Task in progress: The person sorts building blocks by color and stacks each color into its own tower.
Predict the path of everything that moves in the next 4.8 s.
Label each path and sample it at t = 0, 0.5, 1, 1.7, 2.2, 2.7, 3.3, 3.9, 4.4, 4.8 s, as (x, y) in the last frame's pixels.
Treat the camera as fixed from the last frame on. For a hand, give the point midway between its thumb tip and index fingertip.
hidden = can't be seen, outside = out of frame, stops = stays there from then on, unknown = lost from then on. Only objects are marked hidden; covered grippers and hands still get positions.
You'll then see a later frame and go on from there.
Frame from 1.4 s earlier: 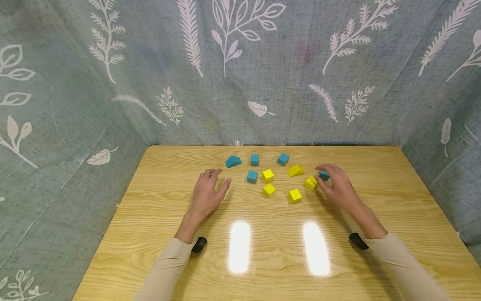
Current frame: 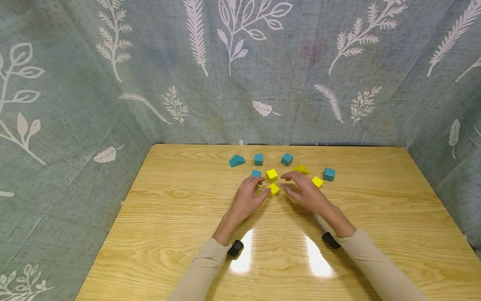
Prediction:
yellow cube: (274, 190) (272, 190) (266, 193) (254, 198) (246, 200) (241, 202) stops
left hand: (262, 185) (267, 191) (260, 194) (249, 199) (241, 201) (236, 203) stops
right hand: (276, 183) (269, 189) (262, 194) (250, 200) (243, 203) (238, 204) (236, 205) (255, 182) (267, 175) (265, 179)

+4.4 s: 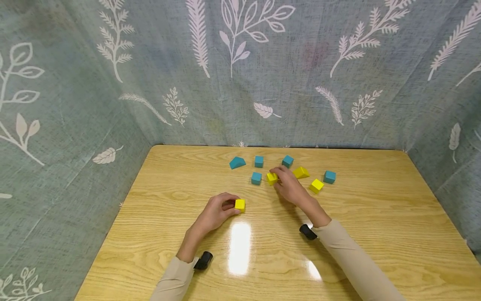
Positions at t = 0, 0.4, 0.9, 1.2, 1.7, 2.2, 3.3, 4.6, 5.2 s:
yellow cube: (272, 178) (272, 180) (266, 193) (258, 201) (250, 206) stops
yellow cube: (301, 198) (301, 198) (301, 198) (301, 198) (301, 198) (301, 198) (300, 198) (274, 194) (255, 197)
right hand: (267, 177) (266, 181) (261, 194) (252, 202) (244, 207) (254, 202) (290, 199) (269, 195) (248, 200)

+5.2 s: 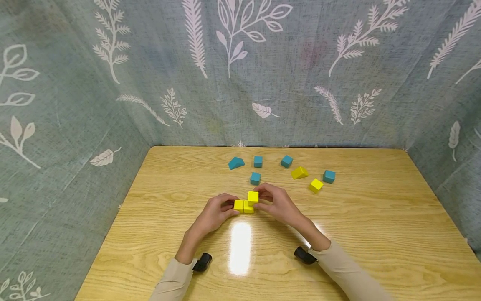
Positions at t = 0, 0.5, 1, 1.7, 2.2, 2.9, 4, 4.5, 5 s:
yellow cube: (253, 198) (242, 201) stops
yellow cube: (316, 186) (316, 186) (316, 186) (316, 186) (316, 186) (316, 186) (317, 185) (310, 187) (297, 188)
right hand: (247, 201) (236, 204) (233, 205) (242, 203) (262, 196) (291, 187) (310, 185) (305, 187) (292, 190)

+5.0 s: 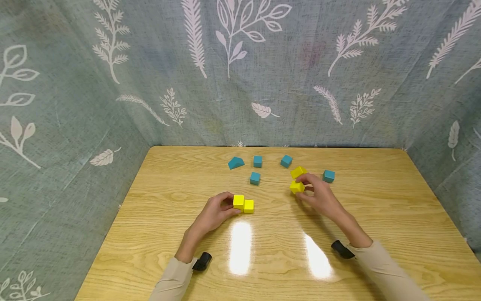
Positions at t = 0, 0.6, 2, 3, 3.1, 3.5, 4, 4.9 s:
yellow cube: (297, 187) (280, 191) (249, 202) stops
right hand: (292, 189) (274, 192) (242, 205) (257, 196) (261, 194) (275, 184) (289, 174) (292, 178)

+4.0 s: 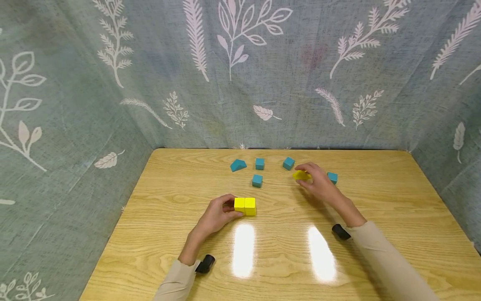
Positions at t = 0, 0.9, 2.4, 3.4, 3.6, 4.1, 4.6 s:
yellow triangular block: (301, 176) (299, 179) (256, 195) (246, 201) stops
right hand: (291, 176) (294, 180) (250, 198) (237, 203) (236, 203) (237, 202) (248, 200)

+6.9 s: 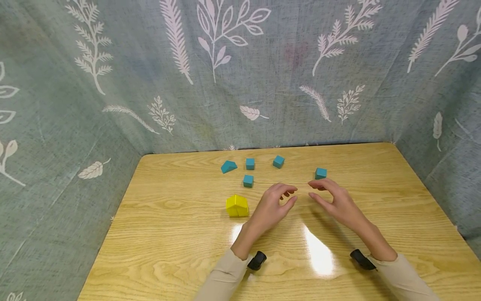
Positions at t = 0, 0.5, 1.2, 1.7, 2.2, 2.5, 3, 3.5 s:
teal cube: (321, 173) (321, 173) (321, 173) (320, 173) (321, 173) (320, 175) (317, 176) (309, 181)
left hand: (293, 195) (301, 183) (308, 174) (310, 173) (313, 173) (313, 173) (310, 175) (305, 179)
right hand: (306, 191) (312, 182) (318, 173) (317, 173) (318, 174) (317, 176) (313, 177) (306, 182)

